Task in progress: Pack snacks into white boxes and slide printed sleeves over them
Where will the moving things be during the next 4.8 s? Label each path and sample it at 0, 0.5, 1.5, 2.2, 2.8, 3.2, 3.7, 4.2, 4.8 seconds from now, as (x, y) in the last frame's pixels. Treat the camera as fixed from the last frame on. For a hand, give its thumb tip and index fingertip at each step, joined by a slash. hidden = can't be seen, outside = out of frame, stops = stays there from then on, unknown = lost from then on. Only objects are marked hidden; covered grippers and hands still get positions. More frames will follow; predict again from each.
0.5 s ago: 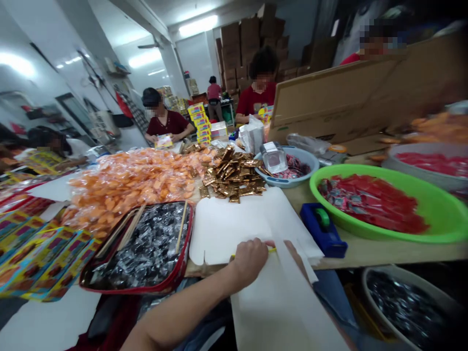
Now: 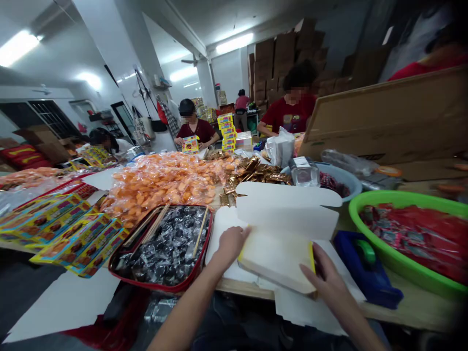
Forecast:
yellow printed snack box with white interior: (279, 249) (264, 237) (264, 239) (267, 236) stops
wrapped wooden chopsticks: (200, 232) (196, 215) (278, 241) (258, 233) stops
small foil tray: (306, 177) (306, 177) (304, 177) (304, 178) (330, 167) (346, 175) (325, 225) (303, 240) (300, 244)
left hand: (245, 228)/(237, 235) (194, 221)/(191, 228) (263, 244)/(264, 244) (256, 244)/(267, 241) (259, 245)/(267, 239) (273, 240)/(278, 230) (323, 225)/(301, 200) (311, 233)/(291, 211) (298, 236)/(286, 214)
right hand: (309, 262)/(317, 242) (296, 246)/(294, 229) (320, 175)/(319, 177) (318, 177)/(319, 178) (344, 168)/(346, 175) (358, 177)/(359, 184) (341, 218)/(341, 224) (321, 244)/(322, 253) (322, 244)/(325, 256)

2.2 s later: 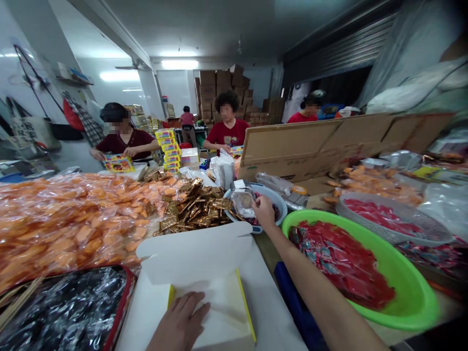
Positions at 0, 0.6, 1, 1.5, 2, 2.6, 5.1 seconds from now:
yellow printed snack box with white interior: (208, 296) (208, 298) (204, 310) stops
small foil tray: (244, 204) (263, 194) (276, 205) (265, 278) (243, 321) (240, 330) (230, 307)
left hand: (194, 316)/(208, 306) (198, 317)/(208, 302) (211, 317)/(217, 294) (263, 308)/(239, 251) (252, 318)/(230, 264) (236, 326)/(225, 270) (226, 345)/(215, 296)
right hand: (255, 202)/(256, 204) (273, 195)/(275, 200) (285, 209)/(286, 213) (279, 271)/(279, 273) (264, 348)/(266, 349) (265, 348)/outside (249, 283)/(248, 287)

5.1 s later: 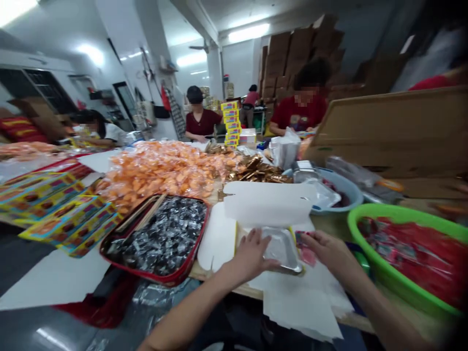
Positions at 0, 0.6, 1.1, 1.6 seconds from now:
yellow printed snack box with white interior: (266, 237) (270, 238) (275, 239) (276, 239)
red sauce packet: (306, 251) (279, 247) stops
small black packet in clear wrap: hidden (191, 212) (186, 209) (271, 239)
left hand: (276, 264)/(269, 237) (198, 213)/(203, 208) (193, 208)/(192, 203) (261, 236)/(260, 226)
right hand: (304, 234)/(300, 241) (302, 249)/(301, 252) (307, 253)/(305, 254) (309, 253)/(306, 254)

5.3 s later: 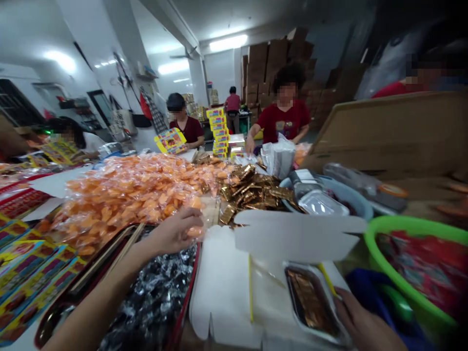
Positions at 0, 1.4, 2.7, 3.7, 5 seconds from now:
yellow printed snack box with white interior: hidden (289, 283) (300, 302) (308, 350) (293, 286)
small foil tray: (313, 303) (313, 303) (313, 303) (304, 315) hidden
gold foil snack packet: (311, 301) (311, 301) (311, 301) (300, 310) hidden
orange snack in clear bag: (199, 220) (283, 309) (274, 309) (267, 328) hidden
left hand: (192, 239)/(204, 232) (275, 303)/(284, 280) (261, 275)/(260, 253) outside/(267, 324) (252, 263)/(248, 262)

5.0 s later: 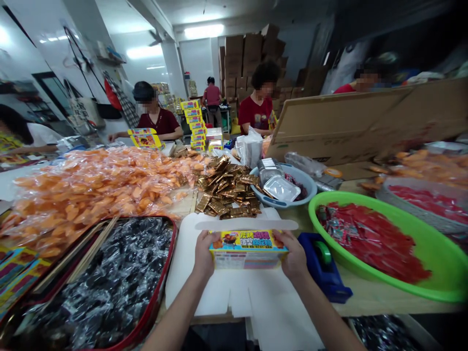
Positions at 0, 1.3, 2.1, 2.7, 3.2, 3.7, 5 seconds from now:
yellow printed snack box with white interior: (249, 248) (248, 250) (247, 252) (248, 255) (246, 252) (247, 252) (266, 256)
left hand: (218, 236)/(215, 236) (219, 236)/(215, 236) (206, 228)/(196, 245) (213, 242)/(210, 248) (215, 253)/(221, 240) (215, 262)/(220, 249) (248, 264)/(253, 263)
right hand: (274, 232)/(277, 234) (279, 220)/(283, 233) (278, 249)/(272, 228) (278, 252)/(275, 232) (274, 238)/(274, 232) (275, 253)/(269, 244) (343, 280)/(344, 282)

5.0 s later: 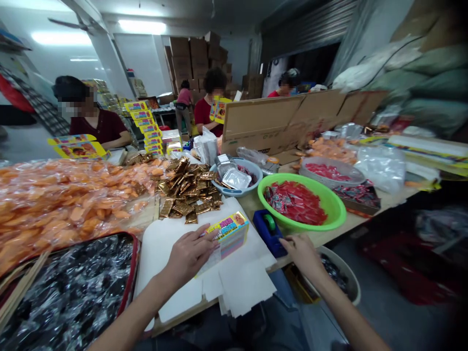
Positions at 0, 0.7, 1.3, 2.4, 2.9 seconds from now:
yellow printed snack box with white interior: (225, 237) (223, 240) (224, 236) (195, 222) outside
piece of clear tape: hidden (283, 252) (231, 241) hidden hidden
left hand: (211, 249)/(216, 247) (211, 248)/(215, 245) (214, 247)/(218, 245) (177, 254)/(183, 244) outside
right hand: (283, 238)/(285, 240) (284, 250)/(285, 254) (231, 239)/(238, 231) unknown

